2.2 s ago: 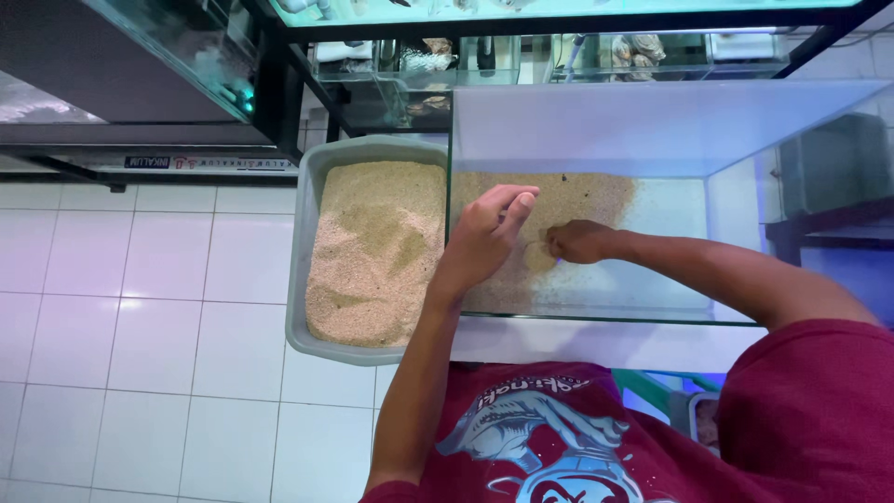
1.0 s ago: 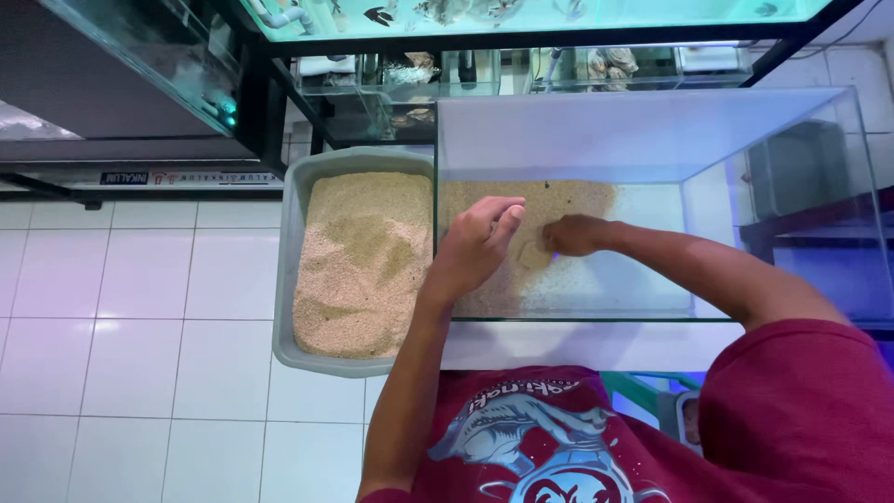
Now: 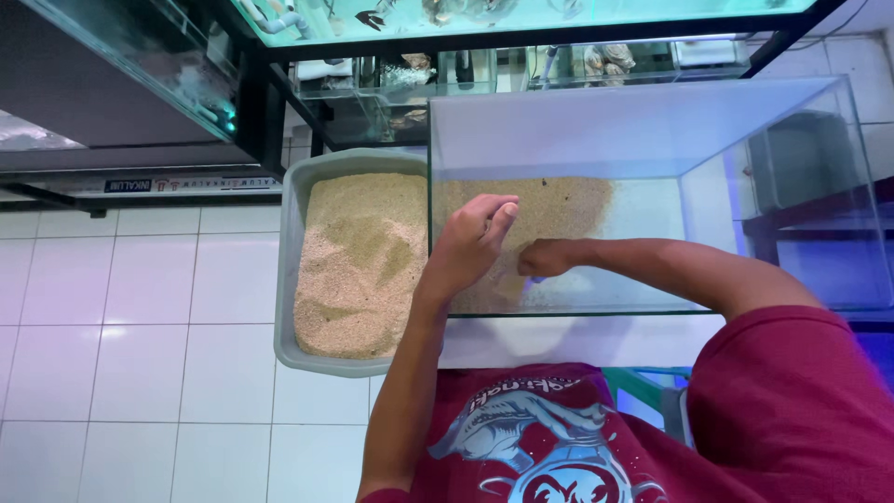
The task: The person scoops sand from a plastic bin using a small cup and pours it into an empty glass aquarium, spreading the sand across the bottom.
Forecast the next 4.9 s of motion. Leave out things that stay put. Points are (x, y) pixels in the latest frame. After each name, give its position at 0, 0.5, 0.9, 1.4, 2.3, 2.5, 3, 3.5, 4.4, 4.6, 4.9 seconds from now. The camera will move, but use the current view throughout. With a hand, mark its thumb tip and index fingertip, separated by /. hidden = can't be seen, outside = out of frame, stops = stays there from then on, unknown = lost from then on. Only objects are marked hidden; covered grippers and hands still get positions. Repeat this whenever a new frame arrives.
small clear plastic scoop with blue handle: (514, 281) (588, 211) (613, 192) (594, 206) (352, 316) (339, 321) (394, 317) (351, 333) (291, 328) (312, 309) (427, 260)
left hand: (509, 205)/(521, 199) (512, 206)/(524, 200) (512, 207)/(524, 203) (518, 206)/(525, 197) (291, 300)/(349, 271) (289, 309)/(305, 287) (300, 326)/(295, 309) (295, 329)/(288, 312) (248, 314)/(284, 285) (247, 294)/(283, 263) (323, 240)/(362, 215)
right hand: (515, 271)/(528, 276) (583, 206)/(609, 219) (620, 163)/(637, 186) (597, 189)/(607, 182) (367, 338)/(364, 312) (354, 334)/(356, 306) (402, 337)/(401, 307) (359, 344)/(372, 338) (303, 306)/(292, 299) (334, 286)/(317, 281) (448, 232)/(431, 233)

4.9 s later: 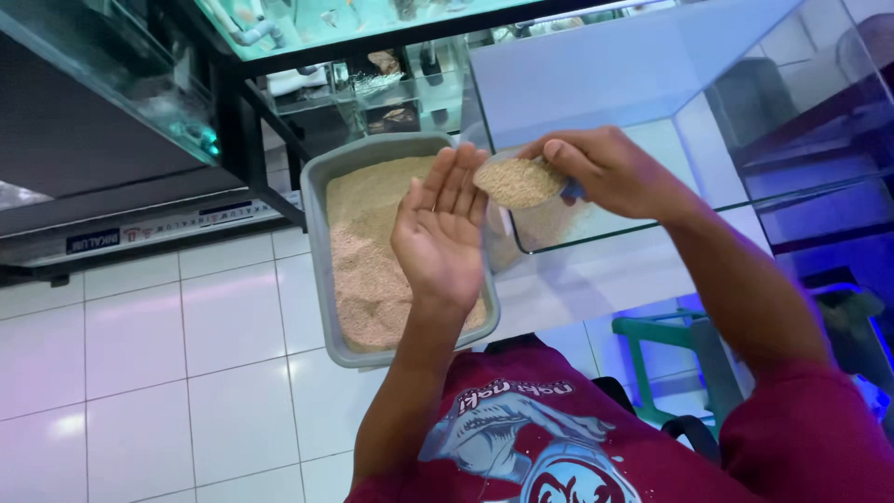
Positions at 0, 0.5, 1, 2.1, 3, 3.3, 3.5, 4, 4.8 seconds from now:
small clear plastic scoop with blue handle: (522, 182) (580, 172) (514, 227) (533, 243) (524, 256) (519, 254) (524, 251) (532, 240) (572, 197)
left hand: (414, 180)/(449, 150) (511, 118)/(542, 98) (495, 132)/(511, 113) (520, 132)/(532, 116) (527, 130)/(539, 117) (527, 128)/(538, 116) (530, 128)/(540, 117) (532, 129)/(543, 118) (546, 125)/(556, 118)
right hand: (549, 142)/(519, 157) (581, 144)/(588, 158) (512, 210)/(515, 221) (530, 229)/(532, 232) (517, 248)/(514, 249) (515, 250)/(511, 248) (523, 248)/(526, 245) (525, 231)/(548, 228) (573, 181)/(586, 184)

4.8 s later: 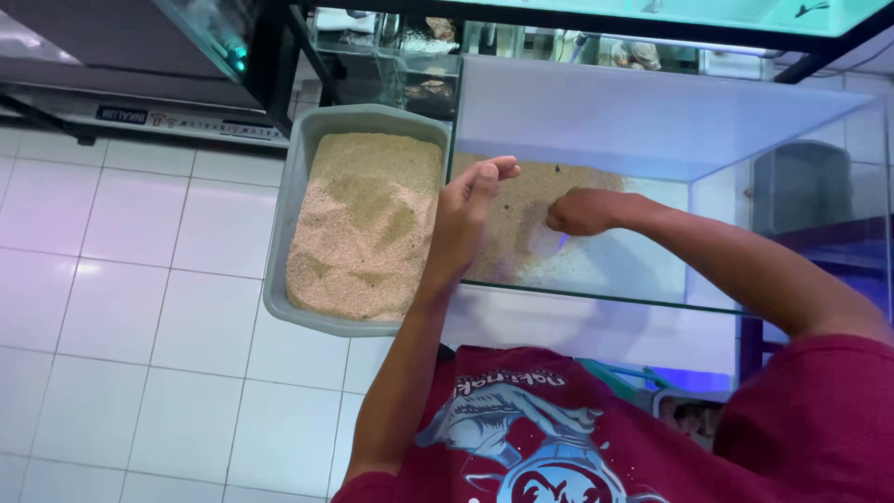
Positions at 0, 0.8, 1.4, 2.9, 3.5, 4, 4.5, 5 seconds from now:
small clear plastic scoop with blue handle: (545, 235) (414, 271) (393, 276) (331, 258) (539, 199) (554, 238) (523, 263) (552, 246)
left hand: (492, 166)/(516, 160) (338, 243)/(391, 232) (305, 271)/(316, 258) (270, 233)/(308, 210) (469, 147)/(521, 144) (530, 183)/(545, 176) (522, 177)/(533, 168) (524, 177)/(533, 169)
right hand: (549, 219)/(565, 226) (418, 298)/(433, 255) (400, 292)/(409, 268) (355, 247)/(342, 243) (572, 185)/(551, 182) (567, 228)/(577, 242) (535, 257)/(543, 270) (556, 242)/(565, 255)

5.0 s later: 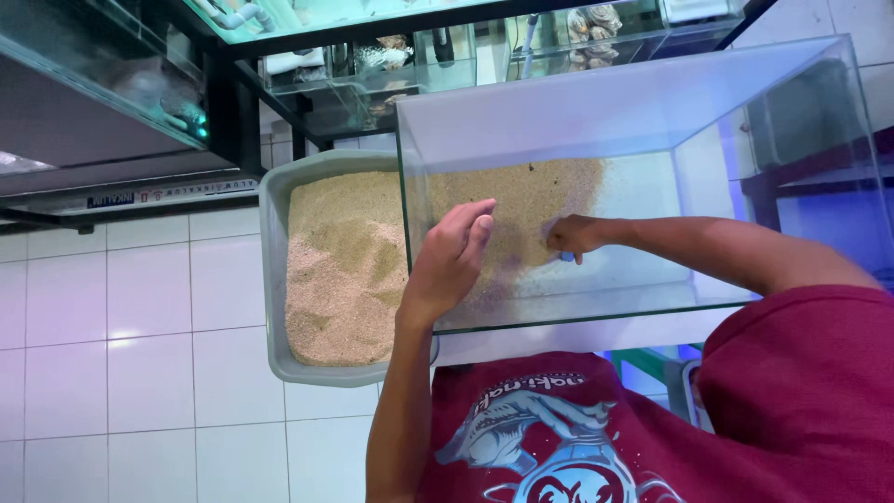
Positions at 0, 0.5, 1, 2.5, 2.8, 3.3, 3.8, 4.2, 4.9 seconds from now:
small clear plastic scoop with blue handle: (545, 247) (574, 217) (584, 203) (599, 179) (599, 165) (584, 192) (592, 168) (594, 191) (550, 232)
left hand: (486, 215)/(496, 200) (488, 216)/(496, 201) (489, 217)/(498, 201) (491, 219)/(499, 204) (491, 219)/(499, 206) (491, 219)/(499, 204) (490, 221)/(500, 208) (496, 222)/(505, 203) (454, 218)/(486, 189)
right hand: (548, 244)/(560, 253) (587, 217)/(595, 229) (594, 203)/(602, 213) (603, 184)/(626, 192) (603, 162)/(625, 173) (584, 190)/(613, 200) (590, 160)/(623, 176) (596, 185)/(631, 207) (577, 224)/(568, 236)

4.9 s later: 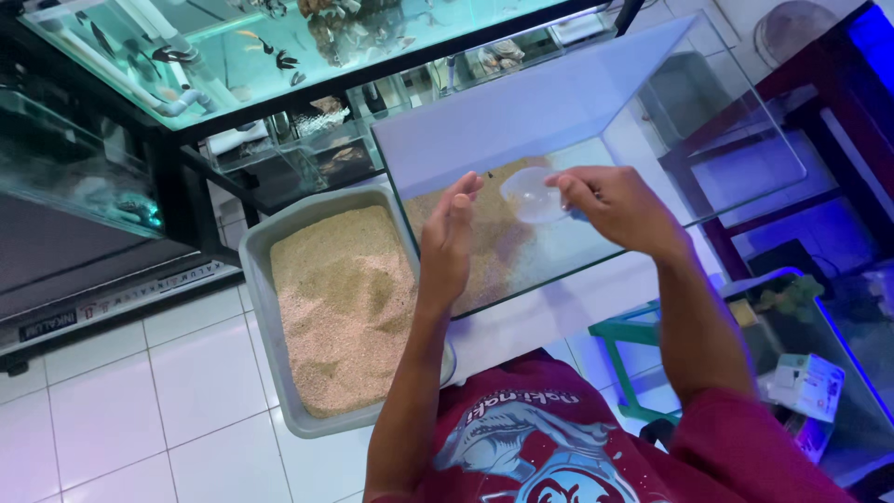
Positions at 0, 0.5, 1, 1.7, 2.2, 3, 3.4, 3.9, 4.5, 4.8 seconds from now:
small clear plastic scoop with blue handle: (536, 196) (386, 345) (368, 341) (349, 374) (329, 371) (490, 188) (535, 179) (539, 176) (540, 167) (541, 166)
left hand: (458, 195)/(473, 174) (319, 335)/(377, 297) (293, 399)/(302, 376) (302, 392)/(309, 368) (260, 381)/(287, 346) (410, 157)/(458, 141) (481, 180)/(497, 182) (478, 198)/(491, 192) (478, 192)/(491, 190) (475, 192)/(489, 191)
right hand: (559, 179)/(551, 197) (400, 363)/(398, 323) (376, 351)/(368, 325) (358, 369)/(361, 368) (343, 351)/(357, 368) (512, 161)/(528, 196) (546, 158)/(557, 177) (544, 164)/(551, 173) (550, 159)/(559, 168) (555, 156)/(564, 167)

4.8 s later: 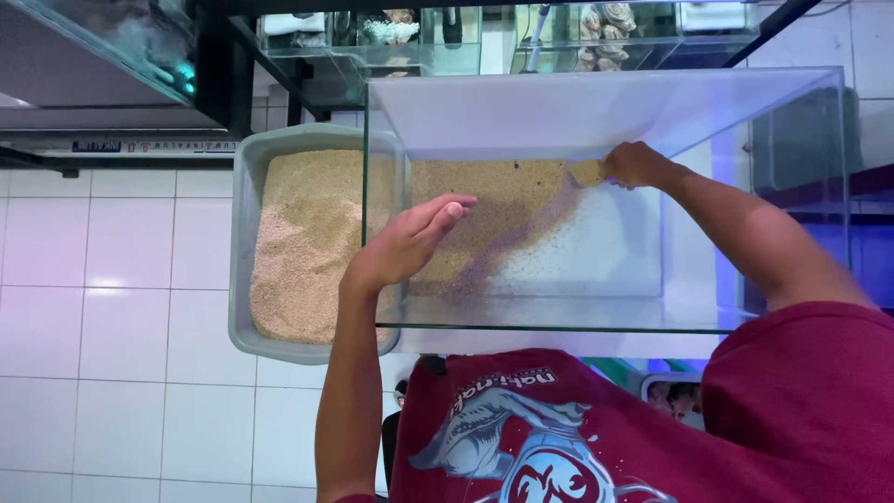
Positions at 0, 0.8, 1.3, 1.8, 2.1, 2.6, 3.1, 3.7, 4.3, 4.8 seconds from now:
small clear plastic scoop with blue handle: (588, 172) (561, 207) (529, 232) (500, 256) (479, 270) (454, 284) (472, 264) (478, 257) (537, 203) (542, 218)
left hand: (454, 206)/(479, 204) (454, 211)/(480, 208) (454, 214)/(478, 209) (455, 214)/(478, 209) (454, 213)/(477, 211) (453, 214)/(476, 213) (455, 217)/(477, 216) (457, 214)/(479, 213) (458, 215)/(482, 214) (465, 213)/(470, 184)
right hand: (607, 167)/(613, 183) (573, 208)/(587, 223) (540, 232)/(555, 243) (505, 248)/(519, 262) (486, 261)/(503, 275) (456, 276)/(469, 283) (474, 254)/(495, 263) (482, 251)/(507, 264) (539, 195)/(565, 219) (539, 202)/(567, 212)

